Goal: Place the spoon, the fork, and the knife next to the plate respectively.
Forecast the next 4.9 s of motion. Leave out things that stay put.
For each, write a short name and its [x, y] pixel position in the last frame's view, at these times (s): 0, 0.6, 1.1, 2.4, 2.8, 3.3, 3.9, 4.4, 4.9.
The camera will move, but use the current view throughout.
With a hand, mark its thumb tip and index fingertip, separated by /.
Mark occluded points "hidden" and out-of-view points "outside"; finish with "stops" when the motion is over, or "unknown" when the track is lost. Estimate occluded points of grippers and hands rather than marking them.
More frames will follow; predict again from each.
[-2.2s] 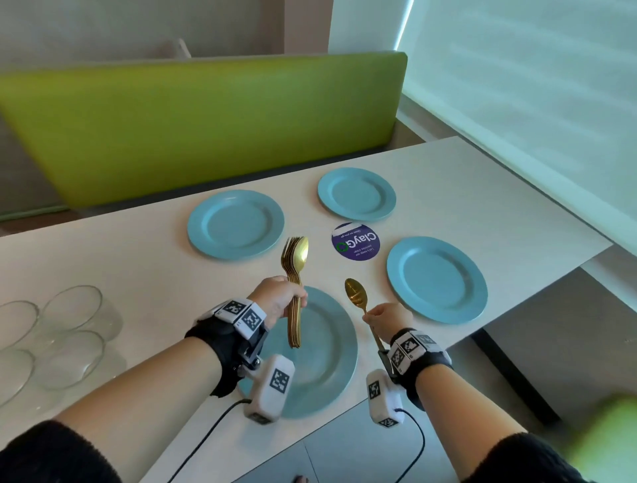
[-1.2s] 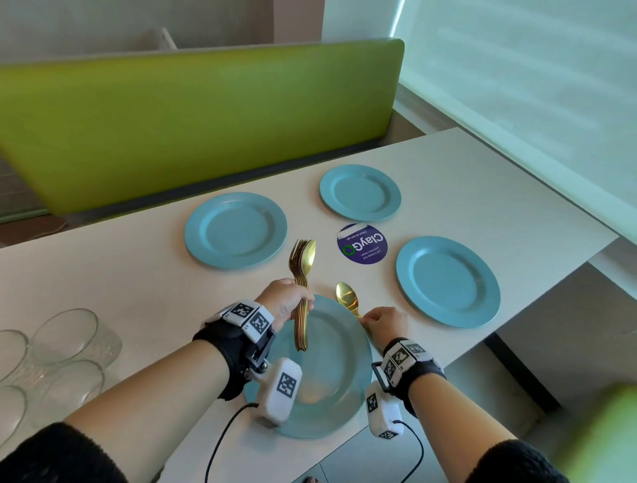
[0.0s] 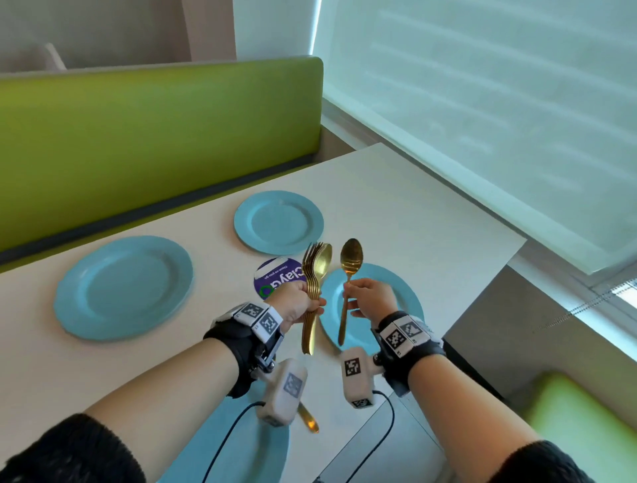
bunch of gold cutlery: [313, 291] [304, 267] [316, 261] [280, 271] [271, 244] [215, 225] [228, 233] stops
gold spoon: [347, 287] [400, 277] [394, 280] [401, 273] stops
gold spoon: hidden hidden hidden [277, 295] [273, 262] [321, 201] [316, 204] [314, 202] [318, 206]
left hand: [314, 306]/[320, 298] [306, 280]/[313, 271] [318, 274]/[325, 263] [283, 293]/[293, 289] [278, 256]/[279, 250] [225, 233]/[221, 231] [232, 236]/[232, 233] [238, 240]/[232, 237] [243, 240]/[240, 241]
right hand: [345, 286]/[346, 290] [405, 273]/[401, 275] [405, 275]/[399, 278] [290, 283]/[286, 284] [289, 255]/[287, 257] [325, 205]/[326, 208] [319, 209]/[320, 213] [318, 206]/[317, 207] [245, 224]/[238, 222]

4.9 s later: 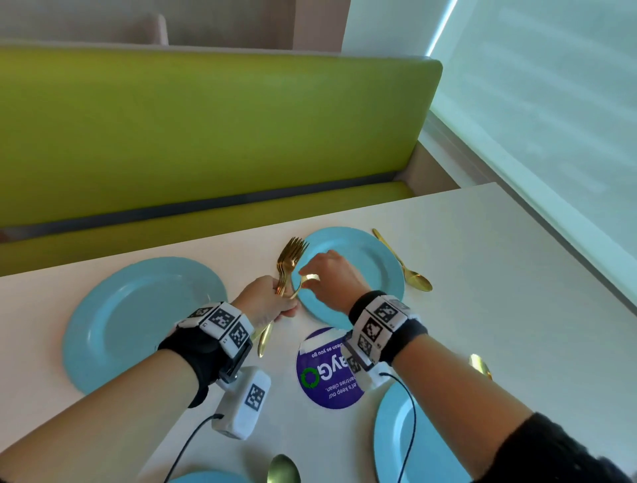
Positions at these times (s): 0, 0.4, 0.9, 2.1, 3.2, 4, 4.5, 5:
bunch of gold cutlery: [281, 287] [256, 316] [160, 316] [163, 309] [192, 301] [162, 283] [165, 285] [169, 287]
gold spoon: [302, 283] [262, 337] [265, 314] [231, 301] stops
gold fork: hidden hidden hidden hidden [192, 331] [275, 298] [277, 286] [284, 282]
left hand: [297, 299]/[293, 297] [278, 340]/[271, 326] [175, 308]/[179, 322] [164, 313]/[173, 305] [202, 303]/[203, 307] [172, 279]/[177, 281] [175, 280]/[179, 280] [177, 284]/[181, 285]
right hand: [304, 279]/[297, 270] [271, 322]/[268, 327] [271, 312]/[269, 314] [235, 295]/[239, 305] [210, 309]/[208, 312] [283, 296]/[286, 303] [280, 291]/[294, 285] [285, 283]/[310, 276]

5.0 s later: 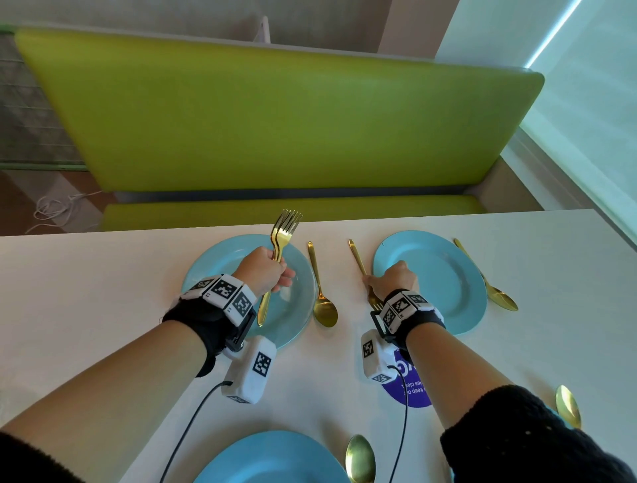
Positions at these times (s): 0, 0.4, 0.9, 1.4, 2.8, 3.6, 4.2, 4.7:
bunch of gold cutlery: [275, 261] [286, 263] [289, 283] [171, 348] [127, 279] [105, 283] [106, 283] [115, 286]
gold fork: hidden hidden hidden [162, 376] [186, 330] [172, 317] [179, 295] [174, 299]
left hand: [281, 260]/[286, 261] [293, 264]/[297, 264] [287, 293]/[297, 286] [170, 393]/[185, 381] [128, 278]/[139, 280] [116, 278]/[115, 286] [108, 282]/[118, 279] [114, 285]/[127, 282]
right hand: [367, 277]/[390, 274] [368, 279]/[389, 275] [336, 283]/[345, 279] [190, 364]/[194, 348] [186, 331]/[198, 335] [177, 322]/[195, 314] [175, 298]/[212, 293] [167, 292]/[210, 292]

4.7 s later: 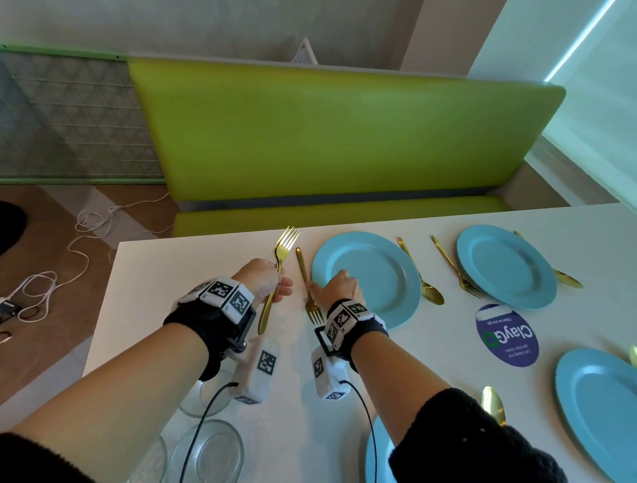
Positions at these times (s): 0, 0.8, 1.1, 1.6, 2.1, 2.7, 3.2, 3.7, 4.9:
gold fork: hidden [462, 356] [537, 396] [569, 442] [549, 431] [551, 428] [555, 426] [564, 430] [580, 465]
gold fork: hidden [477, 370] [521, 406] [554, 410] [561, 420] [571, 423] [566, 425] [560, 431] outside
left hand: [276, 274]/[284, 271] [461, 369]/[461, 356] [492, 389]/[496, 380] [515, 386]/[521, 384] [519, 394]/[522, 392] [525, 394]/[533, 394] [522, 399]/[527, 397] [520, 394]/[517, 395] outside
right hand: [310, 280]/[336, 280] [459, 351]/[464, 372] [539, 386]/[540, 399] [572, 453]/[564, 450] [562, 441]/[553, 433] [563, 439]/[575, 429] [565, 434]/[586, 427] [565, 426]/[583, 421] outside

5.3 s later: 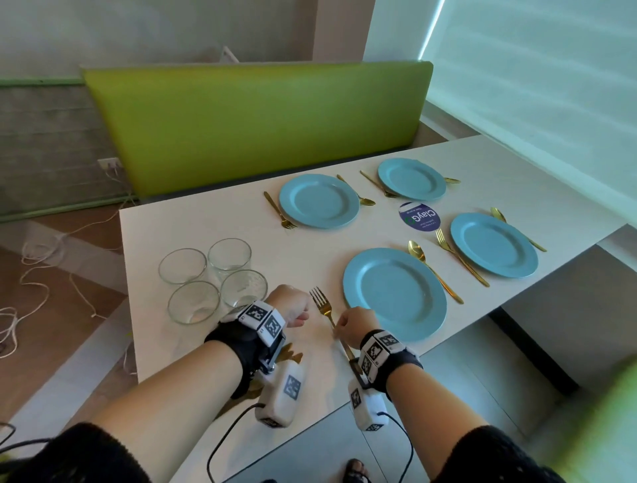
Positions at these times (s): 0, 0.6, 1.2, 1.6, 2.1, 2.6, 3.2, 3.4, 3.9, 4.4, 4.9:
gold fork: [334, 326] [338, 315] [341, 310] stops
bunch of gold knives: [285, 357] [285, 357] [285, 357] [285, 357] [285, 357] [258, 379] [268, 356] [277, 346] [310, 327] [290, 308] [292, 303]
left hand: [303, 305]/[312, 302] [313, 294]/[318, 294] [316, 296]/[319, 292] [319, 292]/[321, 288] [316, 302]/[316, 304] [242, 380]/[239, 366] [251, 360]/[253, 354] [270, 358]/[266, 362] [317, 338]/[318, 337] [295, 311]/[298, 320] [294, 308]/[301, 306]
right hand: [336, 329]/[337, 329] [341, 315]/[357, 310] [344, 311]/[362, 304] [346, 310]/[361, 301] [344, 302]/[362, 301] [337, 323]/[352, 321] [334, 333]/[346, 327] [326, 340]/[335, 347] [314, 327]/[315, 334] [331, 324]/[333, 330] [336, 316]/[335, 318]

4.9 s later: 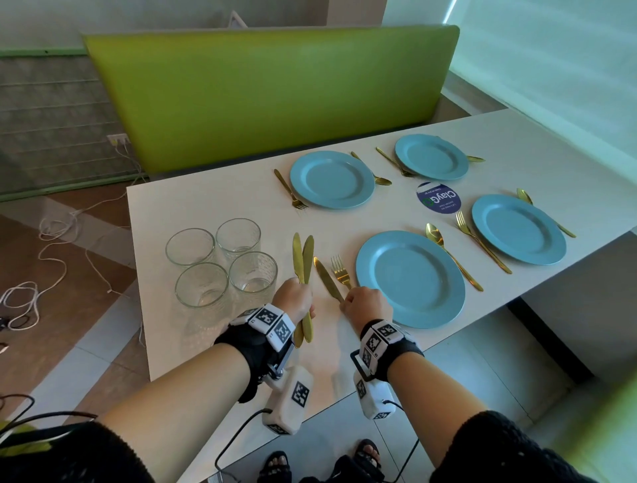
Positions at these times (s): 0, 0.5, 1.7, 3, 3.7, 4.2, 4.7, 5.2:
bunch of gold knives: [303, 287] [305, 285] [336, 267] [429, 206] [439, 202] stops
gold knife: [342, 302] [346, 305] [326, 253] stops
gold knife: hidden hidden hidden [467, 216] [465, 243] [468, 243] [470, 243] hidden
left hand: [305, 292]/[312, 289] [306, 290]/[314, 290] [345, 276]/[349, 279] [426, 218]/[435, 218] [433, 210]/[439, 207] [436, 207]/[441, 205] [438, 209]/[442, 209] [429, 206]/[437, 205]
right hand: [348, 300]/[347, 302] [350, 309]/[349, 311] [368, 273]/[374, 286] [465, 217]/[466, 221] [472, 244]/[468, 247] [473, 243]/[471, 246] [473, 242]/[471, 245] [451, 214]/[444, 206]

